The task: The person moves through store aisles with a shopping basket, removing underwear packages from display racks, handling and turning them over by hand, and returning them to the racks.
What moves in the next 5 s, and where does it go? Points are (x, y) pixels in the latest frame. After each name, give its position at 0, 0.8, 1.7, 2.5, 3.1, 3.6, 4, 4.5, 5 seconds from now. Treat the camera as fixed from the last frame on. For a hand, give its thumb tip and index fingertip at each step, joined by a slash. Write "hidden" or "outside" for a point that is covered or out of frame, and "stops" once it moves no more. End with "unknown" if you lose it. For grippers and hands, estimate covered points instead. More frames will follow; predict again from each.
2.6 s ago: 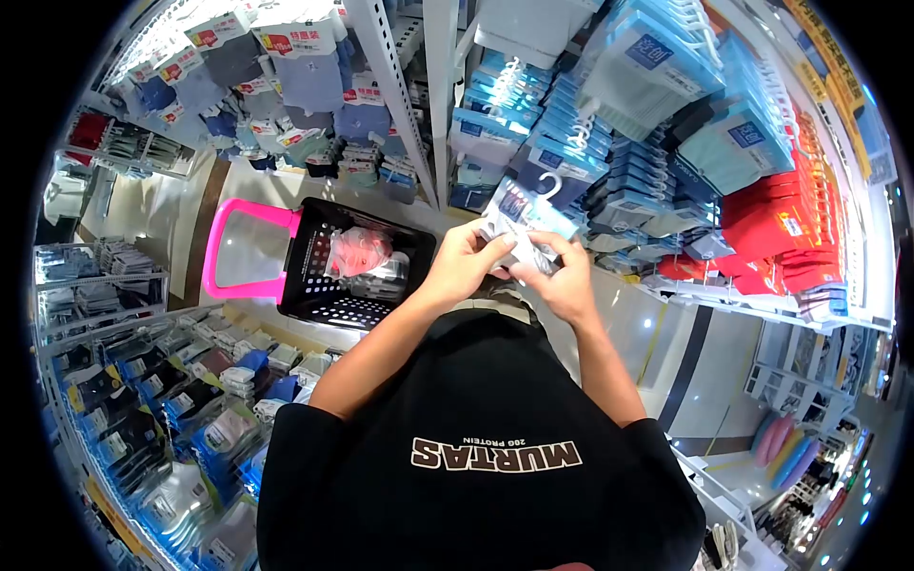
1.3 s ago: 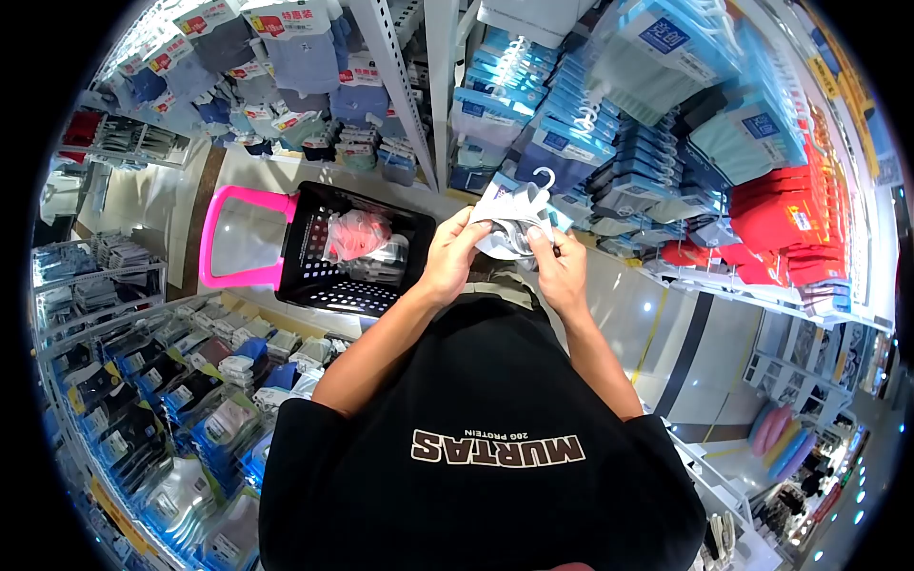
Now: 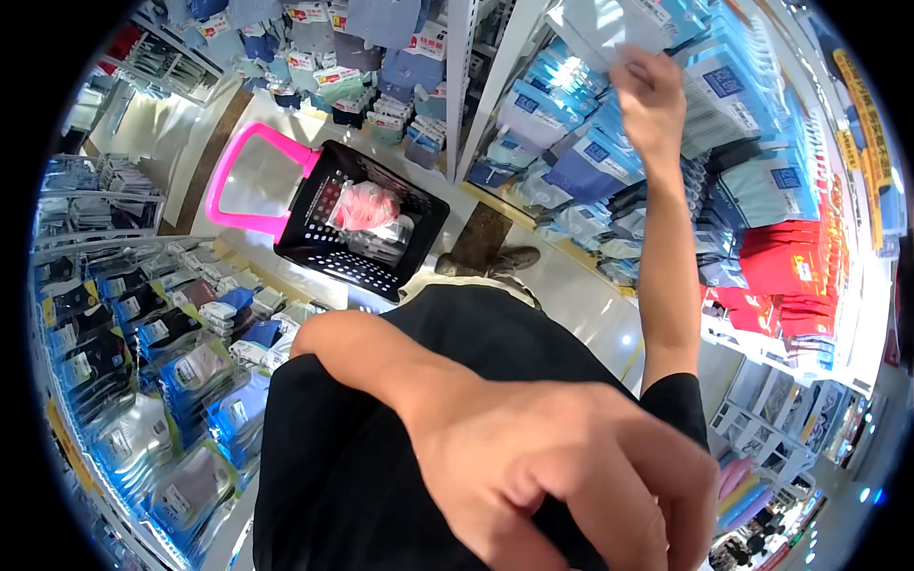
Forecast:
lavender underwear pack with blue header: (531, 118) (534, 119) (571, 188) (536, 207) (537, 202) (531, 206) (544, 133) (521, 114) (532, 122)
left hand: outside outside/(604, 569) (519, 197)/(515, 173) (532, 212)/(537, 214) (509, 214)/(504, 214) (483, 187)/(500, 193) (464, 209)/(469, 213) (417, 238)/(421, 242) (398, 316)/(398, 318)
right hand: (615, 68)/(621, 52) (554, 126)/(562, 106) (623, 181)/(624, 157) (529, 245)/(548, 214) (565, 216)/(566, 212) (564, 212)/(567, 200) (568, 136)/(561, 129) (532, 149)/(533, 128) (469, 224)/(465, 217)

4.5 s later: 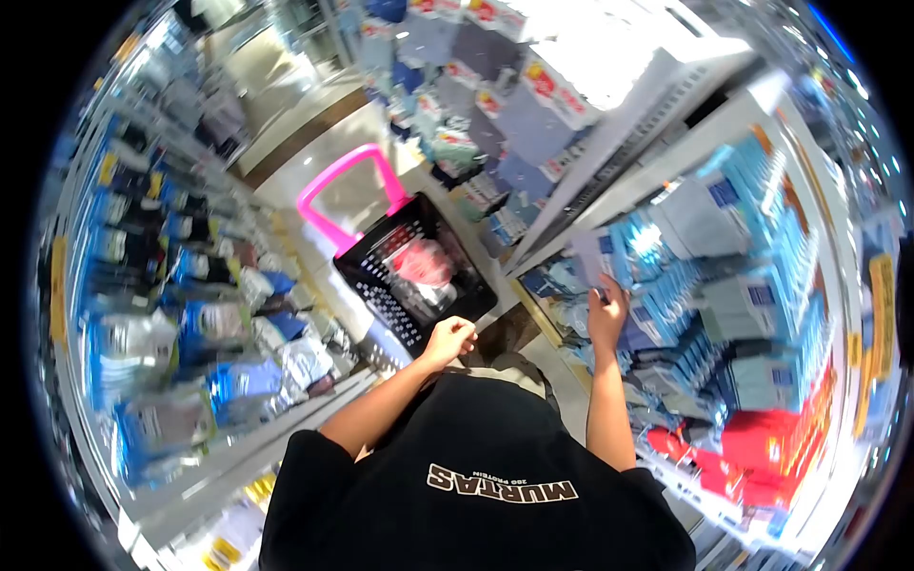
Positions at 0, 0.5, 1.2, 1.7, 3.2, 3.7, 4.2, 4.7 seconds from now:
black shopping basket with pink handle: (416, 274) (416, 274) (416, 274) (416, 274) (416, 274) (297, 163) (313, 160) (305, 152)
left hand: (472, 325)/(473, 329) (419, 377)/(418, 378) (443, 443)/(450, 445) (427, 440)/(429, 440) (290, 158)/(275, 137) (281, 140)/(271, 150) (251, 172)/(245, 181) (267, 204)/(270, 206)
right hand: (594, 293)/(603, 277) (515, 329)/(513, 321) (487, 331)/(486, 331) (493, 331)/(492, 326) (488, 278)/(487, 279) (474, 301)/(474, 301) (468, 283)/(467, 284) (469, 269)/(470, 268)

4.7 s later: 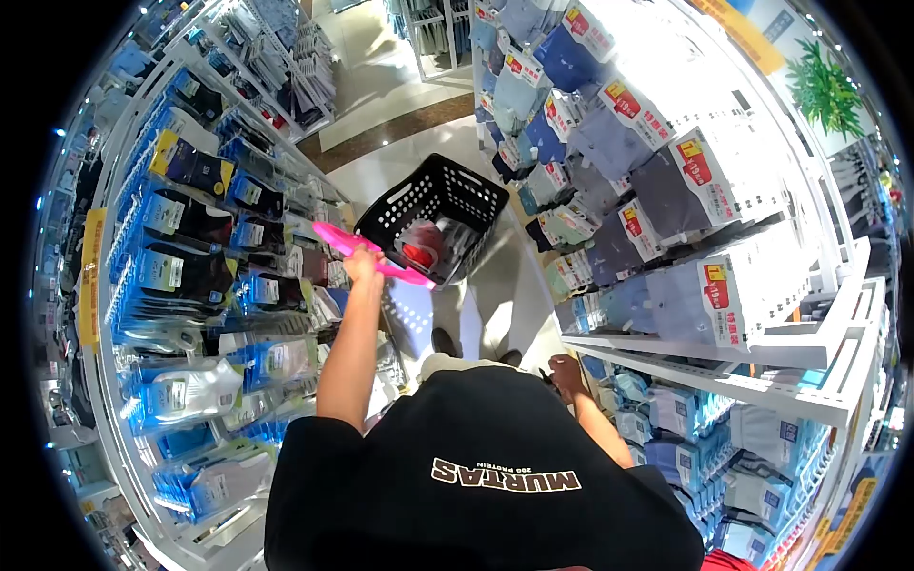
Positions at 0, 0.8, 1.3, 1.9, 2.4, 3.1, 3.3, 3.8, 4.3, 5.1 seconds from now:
black shopping basket with pink handle: (431, 223) (426, 192) (415, 169) (413, 143) stops
light gray-blue underwear pack with white and red header: (695, 303) (695, 303) (695, 303) (699, 326) (570, 285) (545, 265) (545, 267) (553, 278) (578, 292) (693, 342)
left hand: (361, 241)/(363, 243) (400, 181)/(406, 184) (372, 152)/(383, 154) (532, 251)/(542, 247) (553, 229)/(553, 239) (534, 221)/(541, 228) (539, 220)/(546, 229) (528, 226)/(545, 235) (538, 210)/(547, 231) (530, 234)/(530, 242)
right hand: (550, 360)/(550, 358) (565, 342)/(566, 336) (711, 343)/(732, 357) (731, 342)/(745, 341) (605, 280)/(643, 285) (557, 243)/(549, 243) (549, 243)/(548, 246) (557, 246)/(556, 250) (602, 276)/(611, 268) (707, 315)/(733, 318)

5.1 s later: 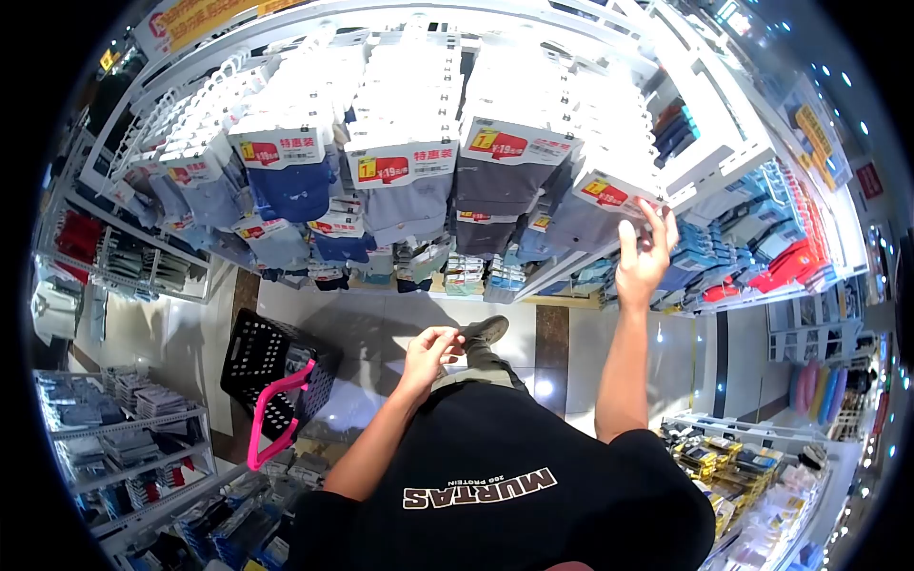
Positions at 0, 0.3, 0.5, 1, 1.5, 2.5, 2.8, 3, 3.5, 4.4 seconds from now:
dark gray underwear pack with white and red header: (507, 166) (507, 166) (500, 166) (540, 191) (492, 307) (477, 320) (481, 318) (479, 319) (476, 319) (500, 179)
left hand: (451, 331)/(457, 333) (446, 331)/(453, 333) (442, 333)/(452, 333) (465, 333)/(469, 324) (469, 329)/(476, 321) (466, 329)/(468, 324) (466, 332)/(468, 325) (470, 337)/(474, 328) (449, 328)/(463, 323) (456, 338)/(457, 354)
right hand: (626, 226)/(643, 205) (568, 218)/(603, 184) (533, 173)/(568, 141) (584, 189)/(578, 172) (515, 312)/(509, 292) (486, 328)/(487, 318) (494, 323)/(495, 313) (471, 347)/(477, 319) (486, 325)/(488, 317) (544, 170)/(535, 157)

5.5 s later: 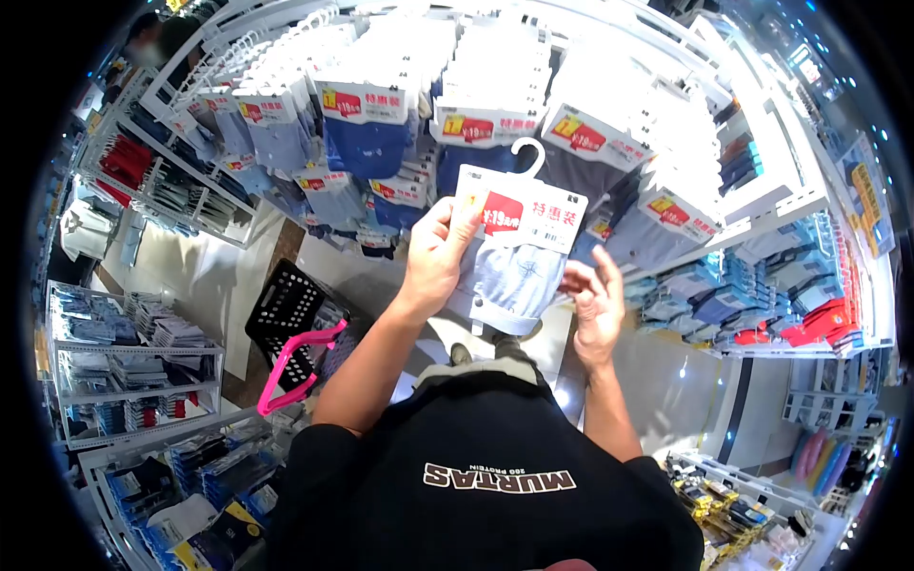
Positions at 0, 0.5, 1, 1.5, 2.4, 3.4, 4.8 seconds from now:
pale lavender underwear pack with white and red header: (511, 250) (520, 306) (510, 288) (513, 300) (502, 302) (461, 170) (441, 148)
left hand: (473, 210)/(486, 209) (496, 305)/(504, 300) (489, 295)/(494, 278) (494, 314)/(495, 305) (468, 295)/(497, 292) (421, 318)/(431, 322) (317, 109)/(321, 98)
right hand: (577, 294)/(595, 249) (549, 290)/(552, 272) (501, 333)/(514, 296) (528, 309)/(529, 306) (511, 318)/(517, 303) (506, 160)/(491, 146) (410, 209)/(408, 192)

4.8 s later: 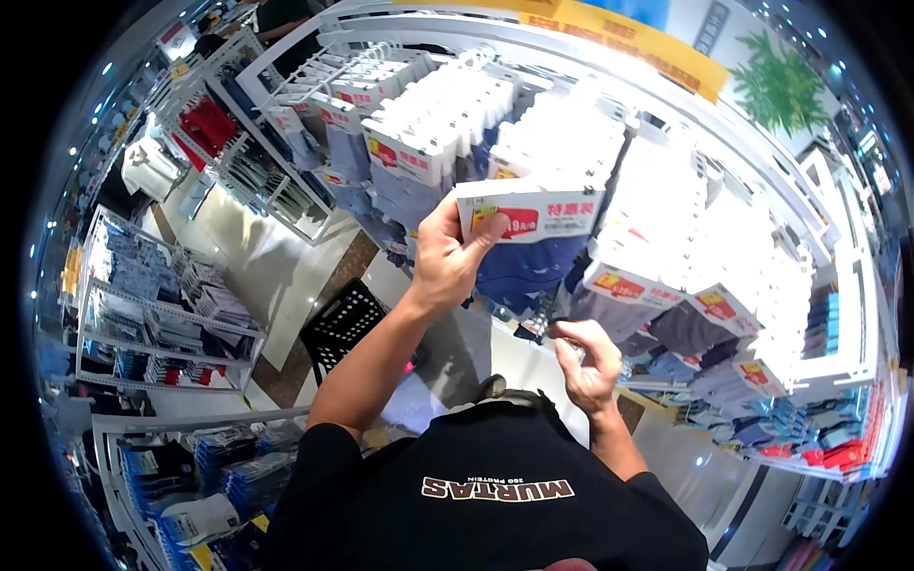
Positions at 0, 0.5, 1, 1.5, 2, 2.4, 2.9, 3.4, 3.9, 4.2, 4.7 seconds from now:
navy underwear pack with white and red header: (527, 243) (475, 326) (470, 315) (494, 320) (491, 325) (496, 328) (520, 252) (498, 229) stops
gray-blue underwear pack with white and red header: (403, 176) (403, 176) (403, 176) (403, 176) (403, 176) (403, 176) (403, 176) (403, 176) (400, 195) (468, 321) (484, 329)
left hand: (502, 221)/(503, 201) (444, 322)/(455, 305) (440, 316)/(450, 315) (471, 330)/(476, 333) (479, 338)/(468, 342) (463, 335)/(458, 339) (458, 337)/(465, 343) (375, 164)/(354, 144) (348, 171)/(357, 166) (439, 286)/(443, 278) (444, 339)/(459, 341)
right hand: (558, 343)/(562, 328) (491, 337)/(481, 329) (455, 372)/(470, 326) (511, 328)/(500, 332) (491, 352)/(493, 338) (498, 348)/(503, 332) (555, 262)/(551, 244) (519, 277)/(529, 250) (504, 350)/(506, 333) (476, 337)/(501, 286) (492, 338)/(489, 324)

